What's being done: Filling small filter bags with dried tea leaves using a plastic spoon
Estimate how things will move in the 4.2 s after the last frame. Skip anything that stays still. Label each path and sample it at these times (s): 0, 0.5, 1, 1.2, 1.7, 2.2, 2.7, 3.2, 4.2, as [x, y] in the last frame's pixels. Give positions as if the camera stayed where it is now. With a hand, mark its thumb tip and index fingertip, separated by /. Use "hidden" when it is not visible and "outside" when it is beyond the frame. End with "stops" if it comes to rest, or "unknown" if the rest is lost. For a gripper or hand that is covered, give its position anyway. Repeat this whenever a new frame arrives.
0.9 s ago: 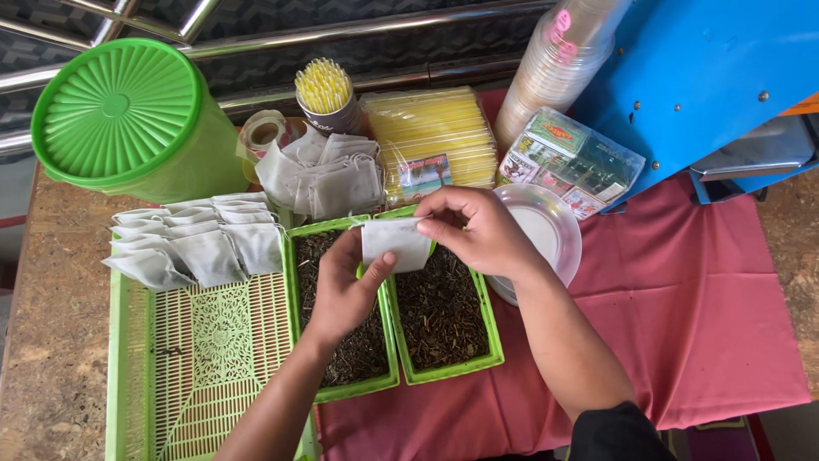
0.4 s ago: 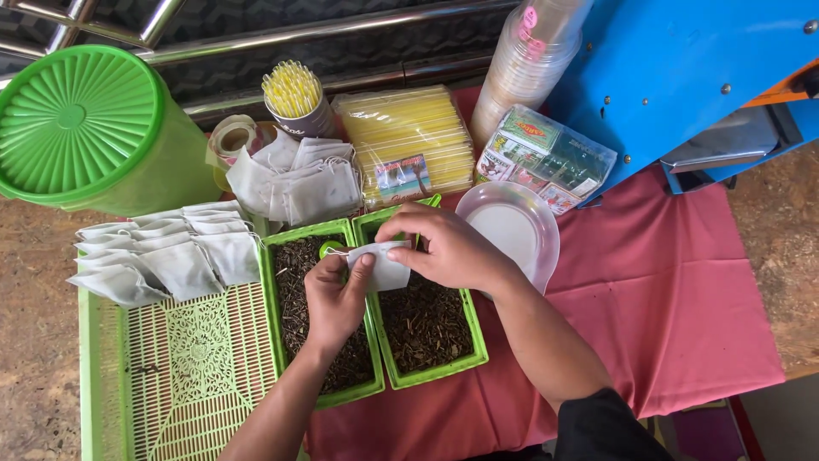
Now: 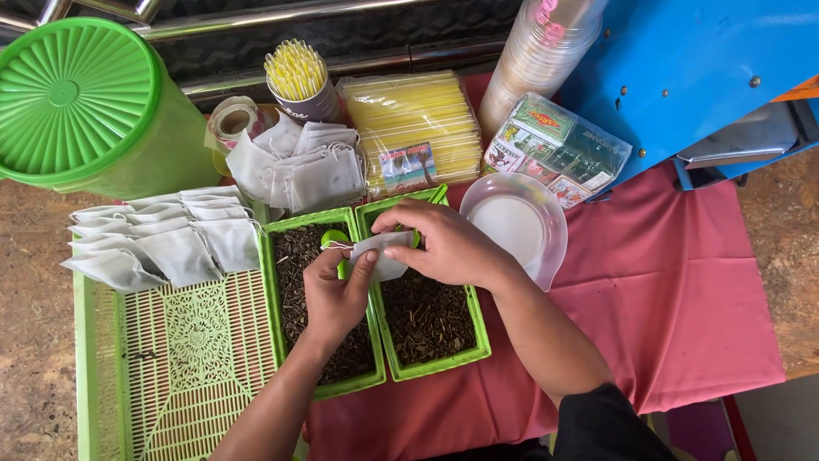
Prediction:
small white filter bag: [383, 255] [382, 264] [380, 263] [370, 249] [368, 232] [367, 252] [358, 258] [357, 259] [373, 276]
left hand: [373, 251]/[368, 261] [372, 251]/[365, 265] [372, 254]/[363, 267] [371, 252]/[365, 258] [360, 249]/[343, 229] [387, 270]/[349, 219] [371, 266]/[349, 244] [366, 267]/[351, 247] [393, 286]/[376, 251]
right hand: [389, 252]/[376, 231] [382, 253]/[376, 244] [385, 262]/[387, 258] [384, 248]/[384, 250] [381, 247]/[390, 255] [376, 272]/[378, 269] [367, 275]/[370, 264] [373, 282]/[357, 251] [384, 315]/[377, 290]

